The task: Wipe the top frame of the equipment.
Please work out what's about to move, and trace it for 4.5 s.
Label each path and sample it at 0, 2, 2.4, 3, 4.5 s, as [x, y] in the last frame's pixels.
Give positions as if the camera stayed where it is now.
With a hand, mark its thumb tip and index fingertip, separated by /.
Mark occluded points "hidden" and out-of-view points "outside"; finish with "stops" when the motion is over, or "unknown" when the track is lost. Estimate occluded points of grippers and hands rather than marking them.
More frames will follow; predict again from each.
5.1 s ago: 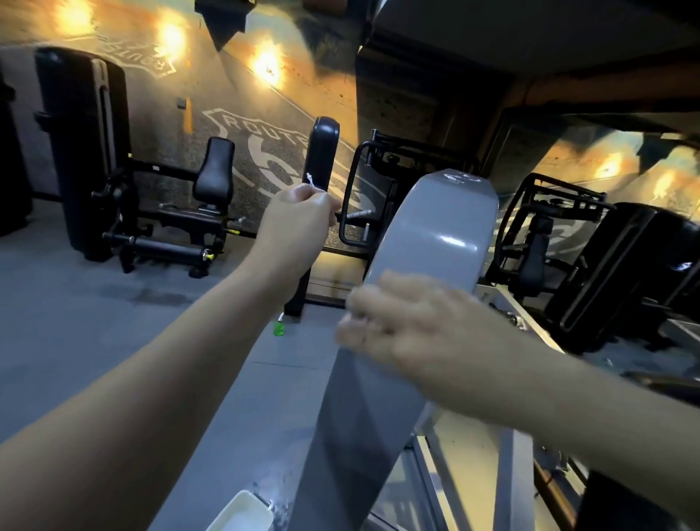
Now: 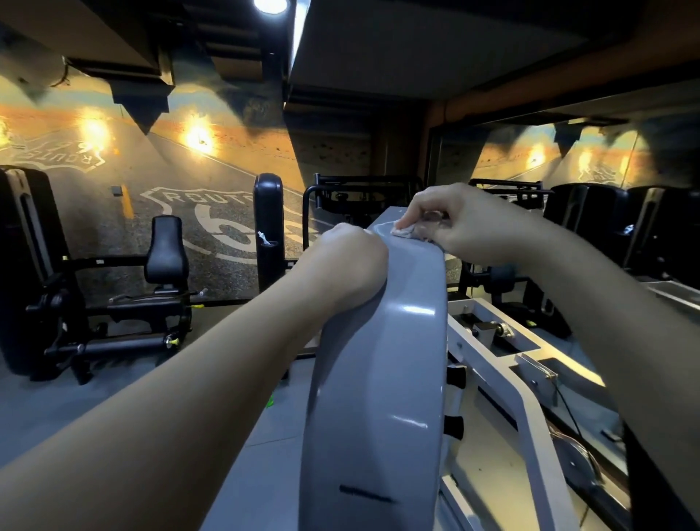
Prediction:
small pale pink cloth: [407, 231] [415, 235] [392, 228] [379, 240] [385, 246]
right hand: [406, 230]/[392, 234] [425, 243]/[422, 241] [391, 231]/[381, 237] [382, 234]/[368, 245] [397, 244]/[379, 251]

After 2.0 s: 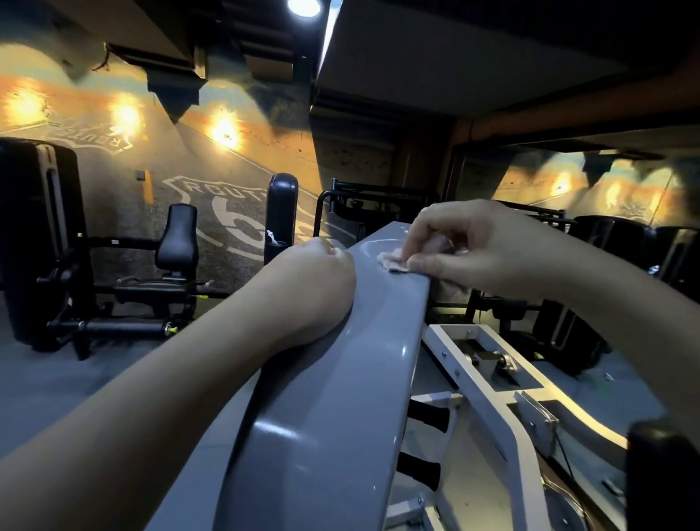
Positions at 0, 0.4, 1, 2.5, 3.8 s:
small pale pink cloth: [396, 262] [376, 249] [357, 261] [359, 270] [408, 228]
right hand: [406, 272]/[403, 269] [374, 252]/[362, 258] [362, 255]/[344, 266] [373, 270]/[351, 275] [415, 228]/[397, 231]

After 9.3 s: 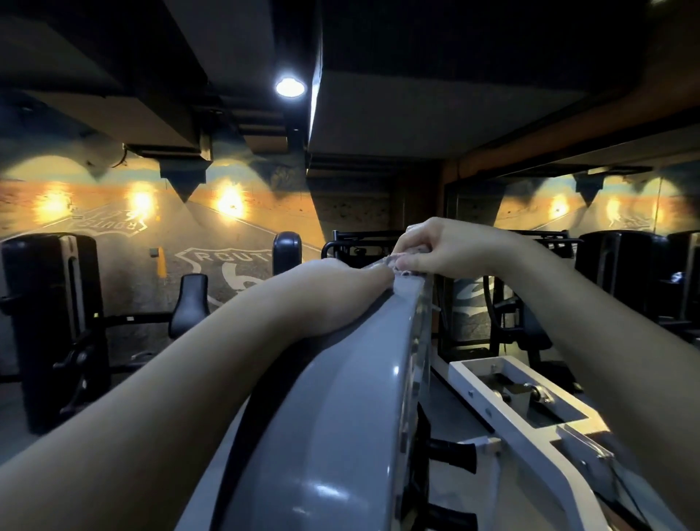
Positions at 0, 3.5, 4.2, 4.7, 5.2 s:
small pale pink cloth: [405, 266] [374, 259] [377, 261] [380, 263] [386, 265]
right hand: [393, 262]/[390, 268] [379, 260]/[370, 263] unknown

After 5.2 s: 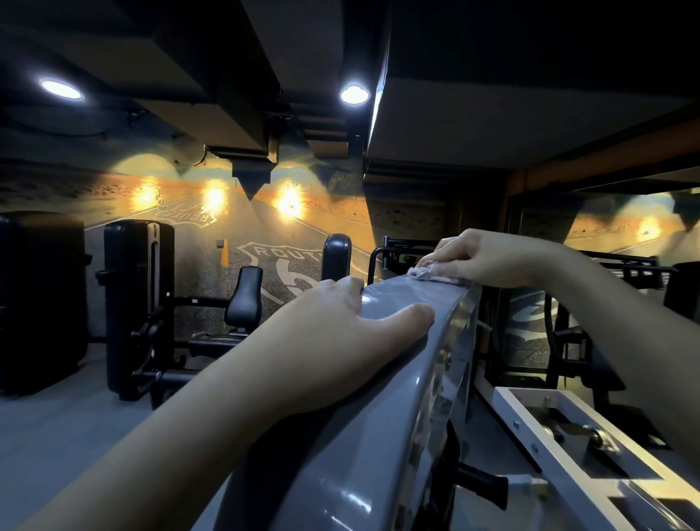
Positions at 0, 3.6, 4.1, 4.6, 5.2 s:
small pale pink cloth: [427, 274] [369, 281] [356, 292] [298, 361] [334, 324]
right hand: [429, 272]/[415, 275] [370, 279]/[359, 286] [367, 289]/[346, 293] [311, 360]/[282, 364] [347, 326]/[328, 333]

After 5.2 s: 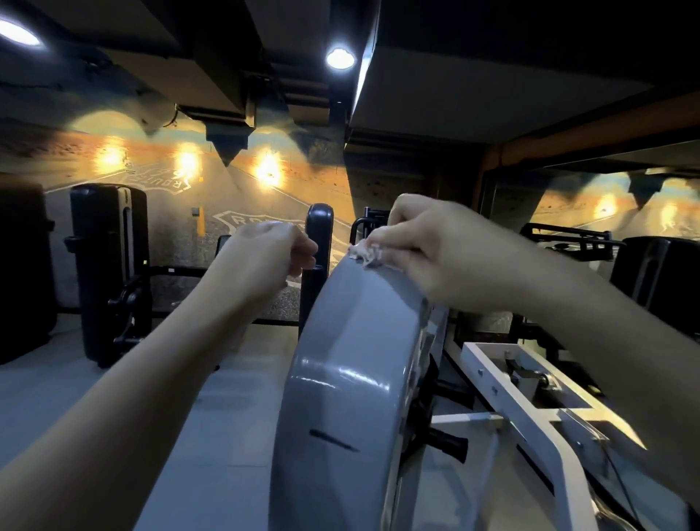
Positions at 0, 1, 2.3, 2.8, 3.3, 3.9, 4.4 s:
small pale pink cloth: [366, 254] [423, 213] [418, 207] [416, 204] [404, 218] [420, 214] [444, 212]
left hand: [297, 242]/[319, 254] [403, 200]/[405, 207] [424, 112]/[399, 156] [385, 151]/[391, 162] [393, 180]/[397, 187] [388, 206]/[390, 216] [412, 218]/[421, 220]
right hand: [377, 254]/[360, 262] [463, 197]/[459, 215] [427, 175]/[430, 184] [461, 146]/[457, 154] [445, 178]/[439, 198] [462, 199]/[452, 199] [457, 184]/[452, 170]

